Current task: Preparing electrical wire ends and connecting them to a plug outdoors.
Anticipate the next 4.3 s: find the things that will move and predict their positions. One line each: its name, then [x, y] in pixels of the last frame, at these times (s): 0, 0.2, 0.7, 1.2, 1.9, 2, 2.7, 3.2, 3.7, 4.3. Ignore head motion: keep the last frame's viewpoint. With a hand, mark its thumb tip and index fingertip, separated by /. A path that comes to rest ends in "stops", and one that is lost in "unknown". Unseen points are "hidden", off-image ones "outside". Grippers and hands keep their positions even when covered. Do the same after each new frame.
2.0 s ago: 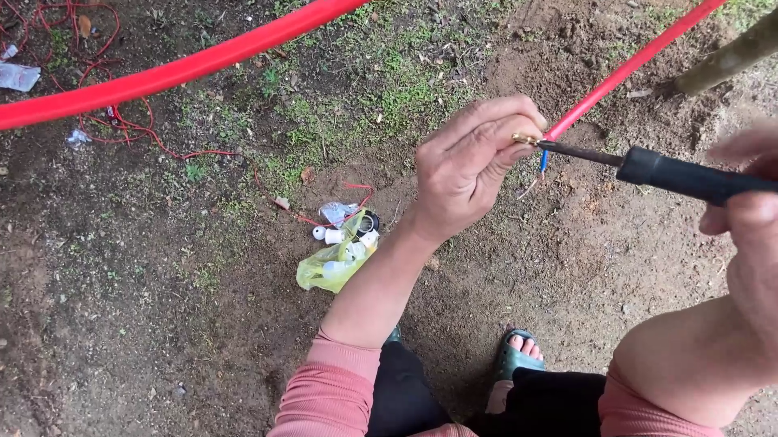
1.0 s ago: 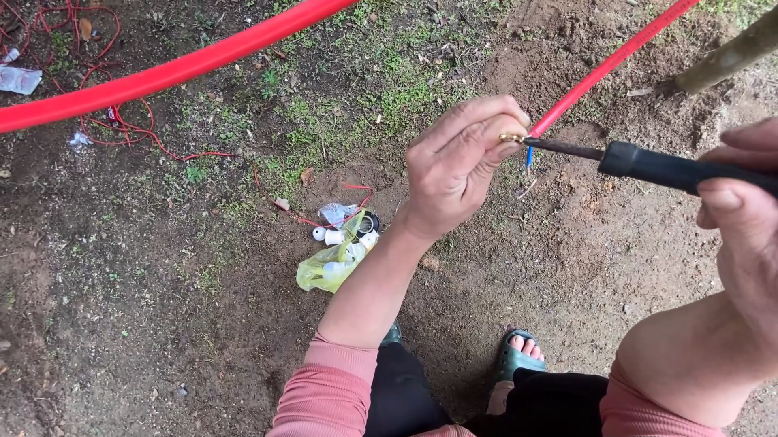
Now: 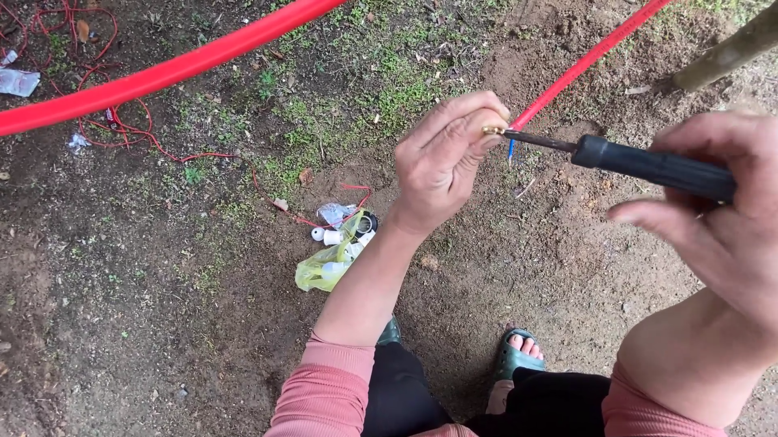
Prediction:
black-handled screwdriver: [626, 160] [626, 162] [610, 149] [610, 168] [587, 175] [581, 175] [569, 196] [593, 202] [577, 200] [651, 234]
red electrical cable: [586, 62] [588, 61] [586, 61] [588, 63] [597, 67] [594, 68] [618, 70] [701, 67] [685, 81] [592, 148]
brass plug pin: [494, 130] [497, 134] [490, 130] [501, 145] [513, 158] [513, 161] [490, 122] [510, 139] [501, 129] [553, 140]
left hand: [497, 135]/[502, 113] [499, 135]/[499, 111] [493, 134]/[496, 110] [499, 140]/[502, 126] [506, 156]/[511, 136] [506, 157]/[509, 136] [498, 137]/[514, 131] [500, 147]/[503, 130] [490, 136]/[486, 111] [333, 237]/[340, 231]
right hand: [625, 209]/[675, 140] [630, 198]/[677, 156] [604, 153]/[632, 117] [597, 192]/[619, 143] [607, 186]/[585, 185] [605, 185]/[580, 190] [541, 156]/[533, 119] [548, 155]/[548, 133] [532, 144]/[540, 134] [600, 145]/[598, 144]

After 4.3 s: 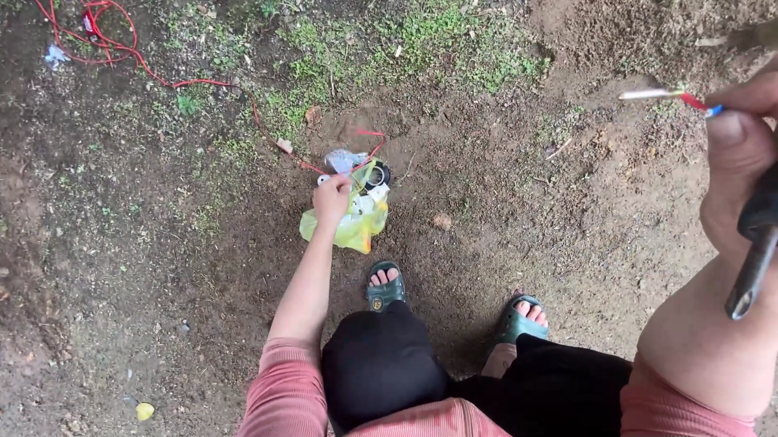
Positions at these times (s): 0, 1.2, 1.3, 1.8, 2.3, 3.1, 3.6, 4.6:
black-handled screwdriver: [761, 225] [763, 158] outside [770, 171] [738, 205] [699, 215] [689, 216] [749, 207]
red electrical cable: [705, 108] outside outside outside outside outside outside outside
brass plug pin: [650, 93] [661, 44] [702, 22] [659, 62] [629, 82] [595, 97] [591, 102] [627, 110]
brass plug pin: hidden hidden [489, 96] [683, 93] [642, 123] [613, 142] [612, 150] [620, 145]
left hand: [345, 184]/[353, 179] [418, 127]/[422, 116] [485, 110]/[490, 89] [670, 113]/[678, 73] [631, 124]/[643, 109] [599, 129]/[613, 130] [600, 134]/[611, 134] [605, 159]/[613, 129]
right hand: [724, 104]/[710, 104] [718, 69]/[730, 76] [758, 51]/[770, 73] [727, 84]/[715, 93] [662, 130]/[688, 109] [623, 160]/[652, 122] [624, 155]/[647, 118] [695, 125]/[698, 117]

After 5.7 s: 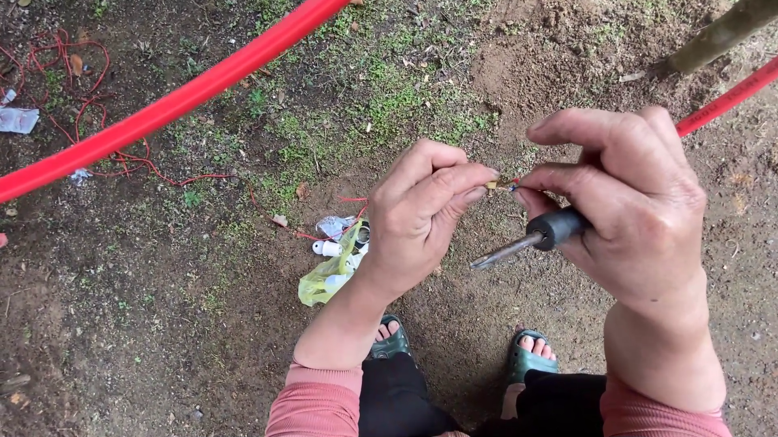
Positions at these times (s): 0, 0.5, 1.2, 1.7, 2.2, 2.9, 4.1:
black-handled screwdriver: [554, 228] [544, 226] [533, 230] [533, 228] [546, 233] [535, 234] [517, 201]
red electrical cable: [723, 104] [709, 103] [705, 108] [698, 107] [654, 120] [644, 123] [632, 113]
brass plug pin: [492, 185] [487, 188] [490, 195] [489, 194] [486, 192] [483, 200] [488, 174]
left hand: [480, 184]/[490, 171] [475, 186]/[485, 172] [480, 192]/[482, 188] [483, 191]/[478, 190] [474, 193]/[476, 182] [469, 195]/[473, 195] [485, 181]/[484, 163]
right hand: [516, 182]/[528, 182] [511, 180]/[519, 181] [501, 181]/[516, 188] [502, 179]/[517, 188] [499, 193]/[511, 186] [498, 200]/[500, 189] [502, 149]/[505, 171]

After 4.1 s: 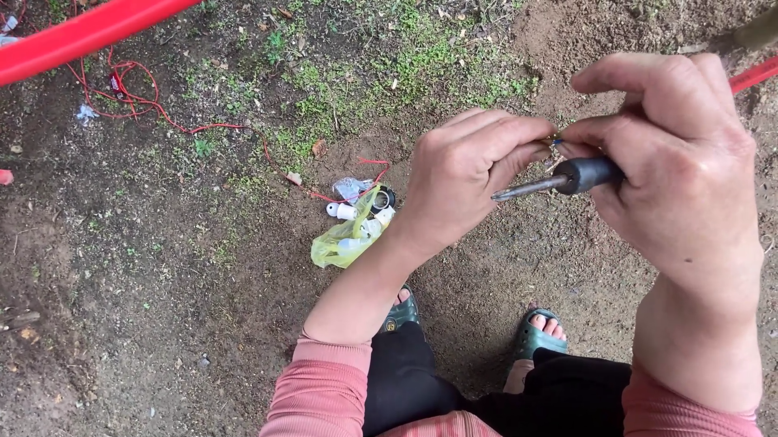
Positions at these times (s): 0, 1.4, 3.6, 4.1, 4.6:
black-handled screwdriver: [583, 175] [649, 173] hidden hidden [616, 112]
red electrical cable: [754, 76] [647, 63] [563, 17] [553, 21] [561, 10]
left hand: [543, 151]/[548, 129] [537, 132]/[548, 115] [517, 79]/[518, 60] [515, 75]/[516, 57] [497, 90]/[496, 67]
right hand: [574, 113]/[574, 139] [647, 197]/[665, 149] unknown

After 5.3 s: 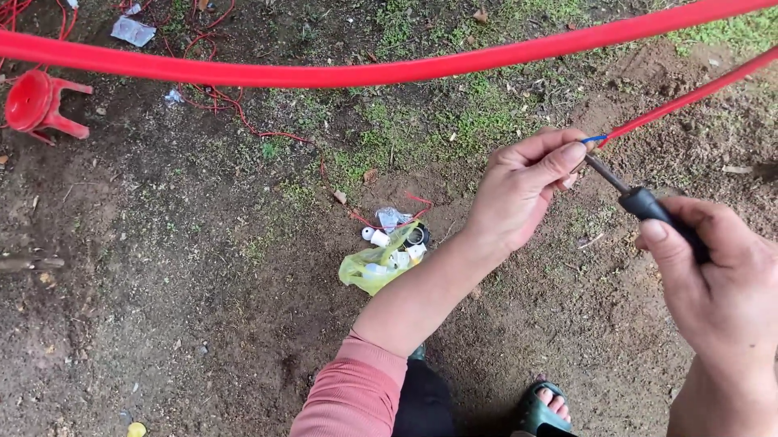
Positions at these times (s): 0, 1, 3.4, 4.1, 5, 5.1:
black-handled screwdriver: [644, 206] [626, 191] [756, 357] [699, 284] outside outside
red electrical cable: [681, 102] [683, 107] [678, 277] [640, 249] outside outside
brass plug pin: hidden hidden [575, 261] hidden [628, 205] [622, 198]
brass plug pin: [587, 147] hidden [564, 266] [560, 245] [636, 188] [630, 182]
white plastic plug insert: hidden hidden hidden [594, 212] [704, 195] [698, 192]
left hand: [580, 159]/[585, 139] [569, 158]/[572, 146] [407, 256]/[414, 243] [566, 214]/[601, 201] [681, 221]/[724, 178] [670, 211]/[715, 166]
right hand: [646, 222]/[665, 200] [619, 194]/[641, 170] [695, 277]/[715, 272] [658, 252]/[667, 232] [734, 223]/[739, 229] [725, 220]/[731, 222]

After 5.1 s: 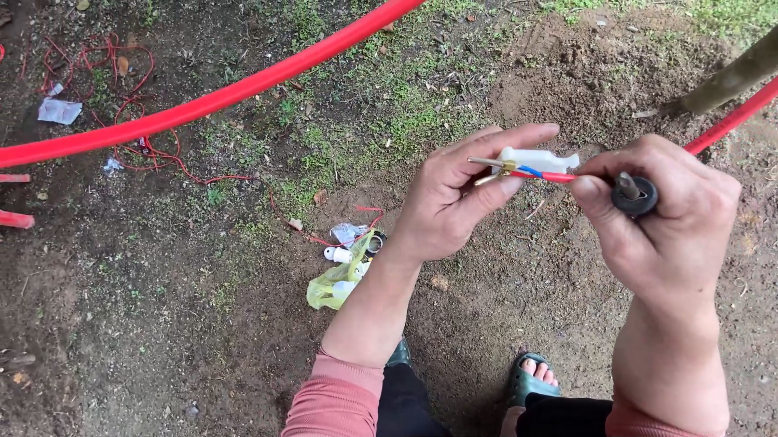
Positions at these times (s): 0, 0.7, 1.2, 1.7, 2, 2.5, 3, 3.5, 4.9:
black-handled screwdriver: [633, 195] [605, 191] [600, 193] [663, 236] [664, 238] [696, 244] [708, 244] [669, 235] [615, 241]
red electrical cable: [727, 124] [707, 114] [688, 104] [727, 88] [752, 96] [753, 94] [754, 103] [761, 109] [752, 96]
brass plug pin: [487, 178] [479, 191] [480, 193] [516, 184] [569, 211] [570, 219] [579, 222] [565, 219] hidden
brass plug pin: [490, 163] [479, 177] [483, 178] [526, 172] [583, 195] [616, 189] [633, 186] [600, 185] hidden
white plastic plug insert: [539, 160] [521, 161] [516, 168] [538, 162] [566, 190] [579, 192] [589, 195] [568, 196] [552, 198]
left hand: [523, 181]/[544, 135] [518, 192]/[522, 148] [521, 197]/[514, 158] [542, 188]/[547, 157] [577, 212]/[585, 166] [579, 216]/[597, 177] [590, 224]/[598, 178] [581, 220]/[586, 179] [578, 213]/[582, 176]
right hand: [570, 179]/[583, 178] [550, 176]/[570, 164] [532, 186]/[544, 171] [588, 192]/[600, 158] [584, 195]/[596, 174] [615, 183]/[628, 169] [630, 180]/[647, 174] [595, 184]/[618, 170] [569, 202]/[566, 173]

